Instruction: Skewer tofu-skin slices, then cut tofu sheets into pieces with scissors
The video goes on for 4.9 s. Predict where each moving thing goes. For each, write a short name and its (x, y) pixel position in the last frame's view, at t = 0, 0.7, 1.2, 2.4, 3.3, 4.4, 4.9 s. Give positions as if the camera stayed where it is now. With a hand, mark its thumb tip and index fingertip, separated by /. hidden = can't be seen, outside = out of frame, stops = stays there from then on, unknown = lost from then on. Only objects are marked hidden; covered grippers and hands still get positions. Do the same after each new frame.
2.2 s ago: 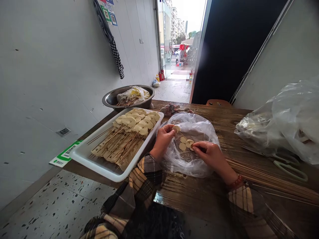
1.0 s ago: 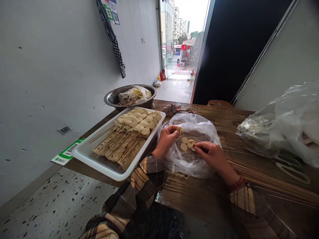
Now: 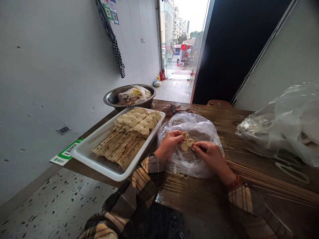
bamboo skewer with tofu-skin slices: (190, 142) (188, 140) (189, 139) (199, 132) (194, 141) stops
round tofu-skin slice: (185, 135) (182, 132) (186, 133) (197, 129) hidden hidden hidden
round tofu-skin slice: (184, 147) (184, 147) (184, 147) (188, 148) (176, 126) stops
left hand: (188, 136)/(186, 137) (185, 131)/(185, 133) (188, 132)/(188, 134) (184, 147)/(187, 146) (176, 127)/(174, 126) (181, 130)/(180, 131) (177, 128)/(176, 128)
right hand: (194, 146)/(191, 148) (193, 146)/(191, 147) (195, 145)/(192, 145) (203, 139)/(200, 140) (199, 146)/(196, 146) (200, 147)/(197, 148) (202, 147)/(198, 148)

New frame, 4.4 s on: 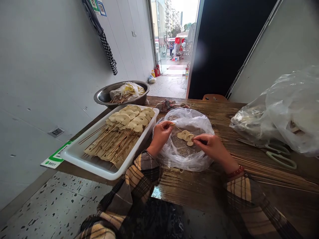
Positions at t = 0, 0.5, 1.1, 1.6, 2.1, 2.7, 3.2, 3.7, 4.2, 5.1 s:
left hand: (175, 126)/(174, 127) (171, 124)/(169, 124) (175, 128)/(175, 128) (174, 125)/(171, 125) (173, 125)/(173, 125) (174, 127)/(174, 125) (174, 126)/(173, 124) (176, 127)/(175, 125) (175, 124)/(177, 126) (180, 127)/(181, 130)

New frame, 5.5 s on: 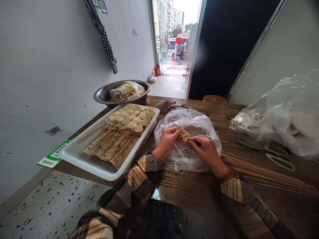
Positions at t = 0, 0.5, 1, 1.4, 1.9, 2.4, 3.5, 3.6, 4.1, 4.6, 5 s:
bamboo skewer with tofu-skin slices: (184, 135) (196, 125) (194, 126) (193, 127) (189, 135) stops
round tofu-skin slice: (180, 129) (193, 121) (191, 123) (190, 123) hidden hidden hidden hidden hidden hidden hidden
round tofu-skin slice: (180, 136) (180, 136) (182, 136) (179, 132) (170, 123) (170, 123) (171, 124) (171, 124) (171, 123) stops
left hand: (185, 129)/(185, 133) (181, 133)/(183, 130) (182, 138)/(186, 137) (179, 131)/(179, 133) (171, 124)/(169, 122) (172, 123)/(169, 123) (173, 123)/(171, 124) (172, 123)/(171, 124) (172, 124)/(172, 126) stops
right hand: (190, 141)/(187, 143) (201, 134)/(198, 135) (199, 135)/(196, 135) (199, 136)/(196, 137) (198, 142)/(195, 144) (197, 143)/(194, 146) (196, 143)/(193, 145) stops

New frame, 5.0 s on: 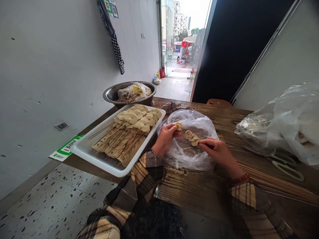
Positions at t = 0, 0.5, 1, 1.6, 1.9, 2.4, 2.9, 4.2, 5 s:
bamboo skewer with tofu-skin slices: (192, 137) (192, 138) (192, 137) (190, 136) (190, 135) (198, 126) (198, 125) (193, 134) (192, 137)
round tofu-skin slice: (179, 126) (177, 126) (178, 126) (181, 126) (182, 127) (193, 120) (194, 119) hidden hidden
round tofu-skin slice: (189, 137) (189, 137) (189, 137) (189, 137) (189, 137) (189, 137) (188, 137) (175, 125) (175, 125)
left hand: (180, 126)/(179, 127) (177, 126)/(177, 127) (179, 126)/(179, 128) (181, 124)/(183, 126) (185, 127)/(185, 130) (186, 129)/(188, 129) (187, 140)/(189, 142) (179, 126)/(176, 125) (178, 125)/(177, 126)
right hand: (200, 145)/(197, 145) (200, 145)/(197, 146) (200, 144)/(197, 145) (198, 143)/(196, 144) (197, 144)/(194, 145) (204, 138)/(202, 138) (205, 137)/(202, 137) (203, 143)/(200, 144) (203, 145)/(199, 146)

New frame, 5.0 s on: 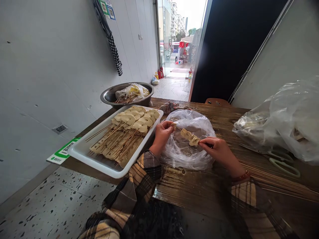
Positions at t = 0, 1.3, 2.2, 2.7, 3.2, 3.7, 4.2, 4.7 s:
bamboo skewer with tofu-skin slices: (190, 137) (189, 135) (187, 135) (185, 132) (184, 134) (187, 132) (194, 124) (193, 125)
round tofu-skin slice: (172, 125) (175, 125) (176, 126) (178, 125) (177, 128) (181, 125) hidden hidden
round tofu-skin slice: (192, 143) (192, 143) (192, 143) (192, 143) (192, 143) (192, 143) (189, 138) (185, 133)
left hand: (176, 126)/(175, 126) (176, 125)/(176, 127) (178, 127)/(178, 128) (178, 125)/(179, 126) (178, 125)/(180, 125) (183, 125)/(184, 126) (196, 149)/(201, 146) (187, 134)/(186, 133)
right hand: (200, 144)/(197, 146) (199, 143)/(196, 145) (197, 143)/(195, 145) (195, 143)/(193, 144) (193, 144)/(191, 145) (197, 141)/(194, 141) (203, 136)/(199, 136) (202, 137)/(199, 137)

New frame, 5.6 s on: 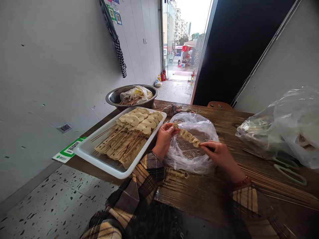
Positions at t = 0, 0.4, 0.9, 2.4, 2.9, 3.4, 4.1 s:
left hand: (177, 125)/(174, 125) (176, 125)/(174, 125) (174, 125)/(173, 125) (182, 129)/(179, 129) (176, 125)/(179, 125) (176, 125)/(179, 126) (182, 127)/(184, 127)

